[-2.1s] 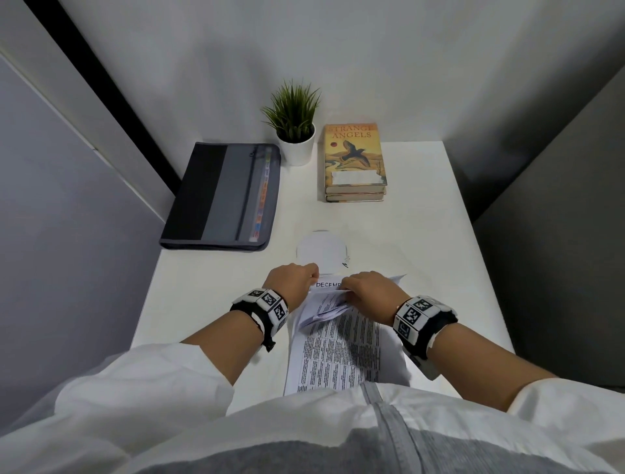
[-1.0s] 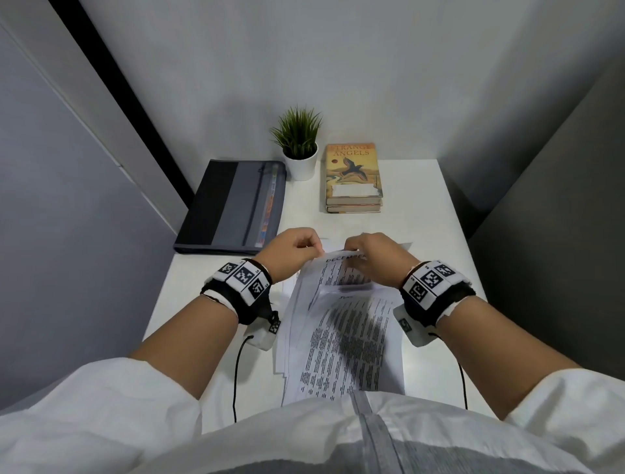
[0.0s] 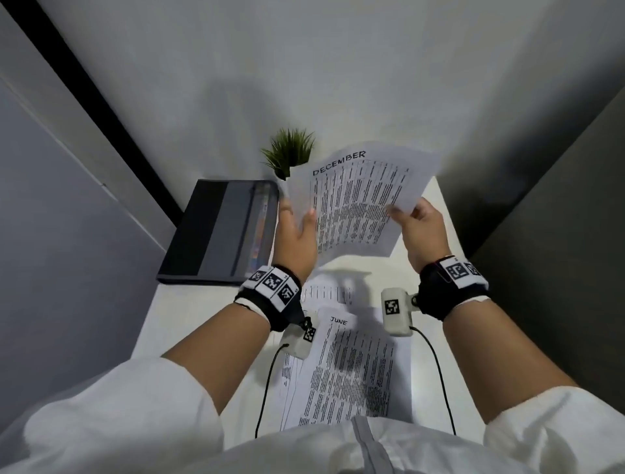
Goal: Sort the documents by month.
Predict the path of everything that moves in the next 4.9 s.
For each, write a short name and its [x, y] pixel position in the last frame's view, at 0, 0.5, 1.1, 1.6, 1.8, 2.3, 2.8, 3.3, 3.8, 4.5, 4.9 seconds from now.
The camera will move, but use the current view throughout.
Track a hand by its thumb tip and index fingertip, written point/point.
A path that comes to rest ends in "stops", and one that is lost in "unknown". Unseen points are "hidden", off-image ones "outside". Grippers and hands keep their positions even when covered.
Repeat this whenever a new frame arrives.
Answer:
December printed sheets: [356, 202] [344, 233] [371, 212] [422, 242] [423, 245] stops
stack of monthly documents: [350, 371] [350, 371] [350, 371] [350, 371] [350, 371] [336, 379] stops
left hand: [310, 208]/[289, 193] [308, 244]/[303, 239] [343, 257]/[326, 243] [332, 355]/[332, 306] [330, 354]/[329, 304] [330, 330]/[324, 325] [308, 320]/[315, 308] [319, 325]/[316, 327] [319, 319]/[320, 326] [318, 324]/[306, 337] [316, 322]/[321, 322]
right hand: [388, 207]/[389, 192] [379, 255]/[371, 245] [405, 262]/[413, 267] [432, 287]/[433, 290] [428, 288]/[429, 290] [344, 301]/[351, 317] [346, 333]/[343, 319] [346, 333]/[344, 321] [350, 336]/[352, 334] [355, 317]/[363, 342] [336, 355]/[346, 336]

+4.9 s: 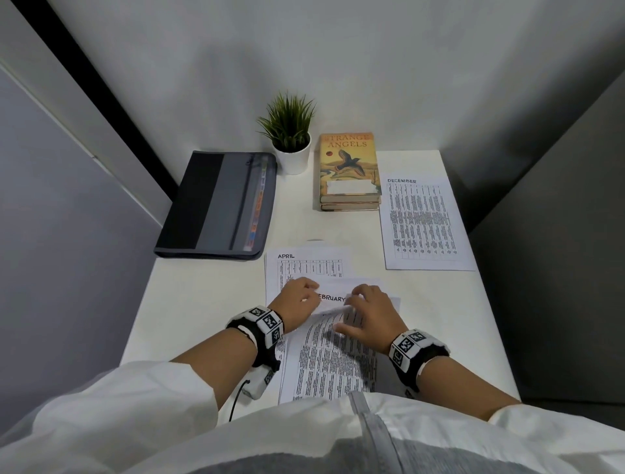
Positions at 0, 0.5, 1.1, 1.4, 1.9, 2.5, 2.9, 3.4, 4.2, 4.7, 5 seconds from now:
left hand: [315, 295]/[320, 295] [320, 304]/[322, 307] [309, 292]/[312, 282] [315, 293]/[316, 293] [324, 293]/[317, 292] [323, 301]/[313, 300] [314, 293]/[312, 301] [323, 302]/[315, 302] [300, 288]/[298, 278] [308, 291]/[298, 296] [314, 296]/[302, 283]
right hand: [335, 326]/[345, 308] [345, 319]/[344, 291] [352, 323]/[346, 312] [348, 323]/[343, 290] [351, 322]/[351, 311] [348, 323]/[347, 306] [343, 319]/[351, 310] [357, 306]/[352, 301] [343, 319]/[351, 316] [341, 319]/[345, 318] [343, 319]/[342, 315]

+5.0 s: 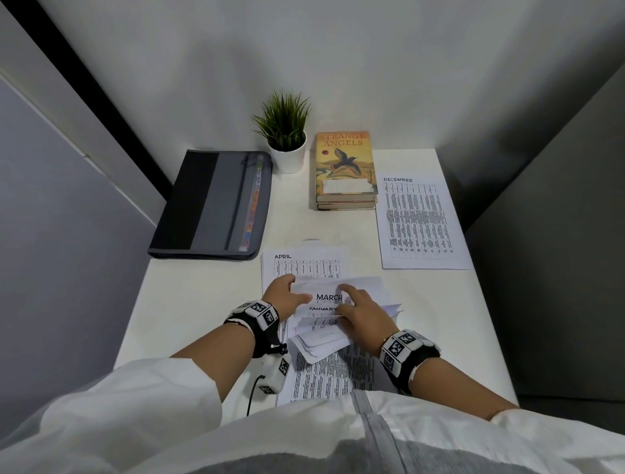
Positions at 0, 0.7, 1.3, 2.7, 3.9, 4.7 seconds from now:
left hand: [311, 296]/[299, 283] [312, 290]/[307, 291] [304, 288]/[296, 298] [312, 298]/[309, 296] stops

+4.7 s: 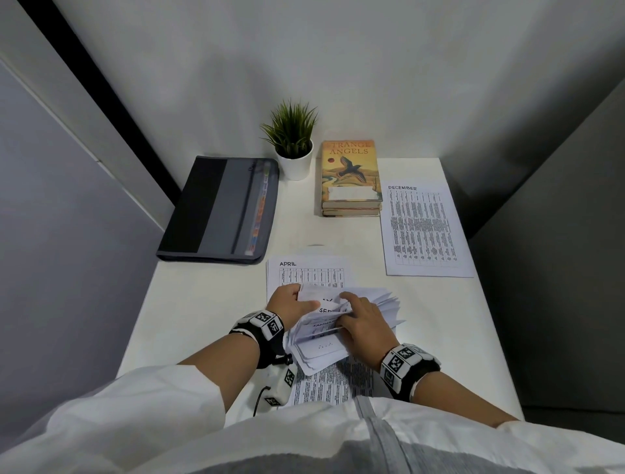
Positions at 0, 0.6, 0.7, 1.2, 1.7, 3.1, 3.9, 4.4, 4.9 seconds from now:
November printed sheets: hidden hidden [335, 300] [327, 307] [330, 307] [325, 310] hidden hidden hidden
left hand: [318, 304]/[314, 298] [319, 305]/[317, 297] [320, 301]/[316, 298] [315, 296]/[312, 301] [317, 303]/[311, 297] [312, 284]/[304, 289] [308, 293]/[296, 301] [317, 298]/[310, 301] [317, 302]/[311, 302]
right hand: [343, 336]/[344, 331] [342, 336]/[344, 332] [342, 337]/[344, 333] [342, 335]/[343, 331] [340, 330]/[341, 327] [339, 312]/[335, 296] [343, 320]/[343, 318] stops

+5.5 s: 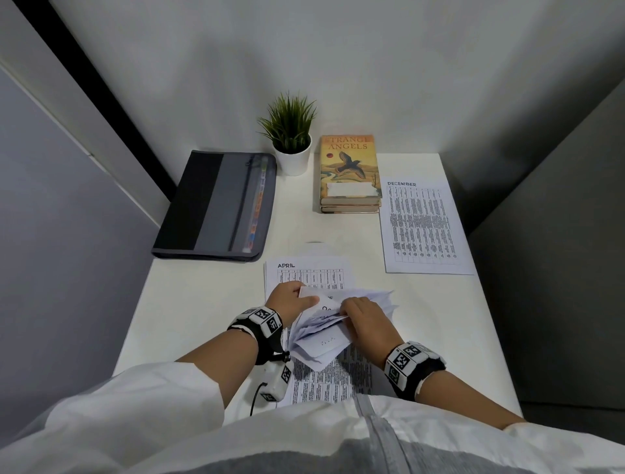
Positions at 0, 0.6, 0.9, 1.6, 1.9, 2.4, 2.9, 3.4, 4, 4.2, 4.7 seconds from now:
left hand: [317, 297]/[308, 301] [315, 297]/[307, 304] [311, 294]/[295, 300] [316, 302]/[312, 300] [307, 290]/[294, 299] [310, 296]/[297, 302] [311, 297]/[297, 303] [314, 300]/[306, 307] [319, 302]/[305, 285] [318, 302]/[312, 299] [309, 288]/[305, 293]
right hand: [344, 322]/[343, 318] [345, 321]/[343, 318] [344, 321]/[343, 315] [343, 322]/[343, 317] [345, 323]/[344, 319] [346, 322]/[343, 319] [345, 322]/[343, 317] [347, 324]/[344, 320] [343, 321]/[344, 318] [343, 318]/[342, 316] [343, 307]/[340, 301]

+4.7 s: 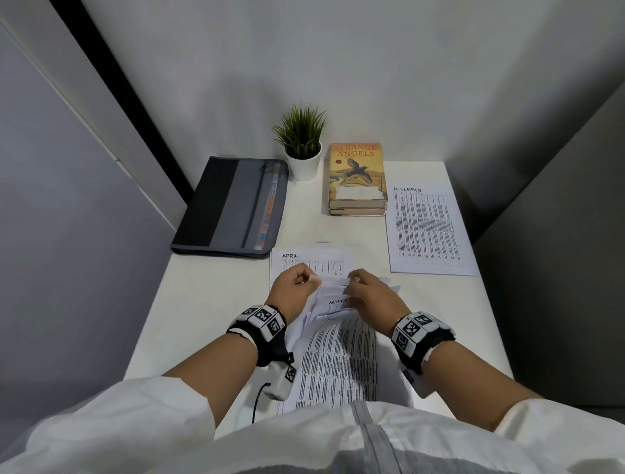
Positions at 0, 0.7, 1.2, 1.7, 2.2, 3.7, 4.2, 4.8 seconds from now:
November printed sheets: [335, 300] [333, 276] [333, 200] [354, 177] [346, 200] [433, 228] stops
stack of monthly documents: [340, 357] [347, 346] [347, 346] [347, 346] [347, 346] [347, 346] [340, 350] [342, 350]
left hand: [317, 281]/[313, 285] [315, 251]/[307, 258] [306, 189]/[304, 184] [311, 186]/[295, 171] [312, 205]/[303, 187] [326, 295]/[335, 276] [324, 295]/[325, 299] [318, 296]/[322, 288]
right hand: [349, 300]/[346, 295] [340, 255]/[347, 260] [356, 162]/[362, 152] [381, 184]/[382, 175] [370, 222]/[369, 211] [436, 280]/[437, 278] [417, 266]/[419, 270] [371, 314]/[363, 314]

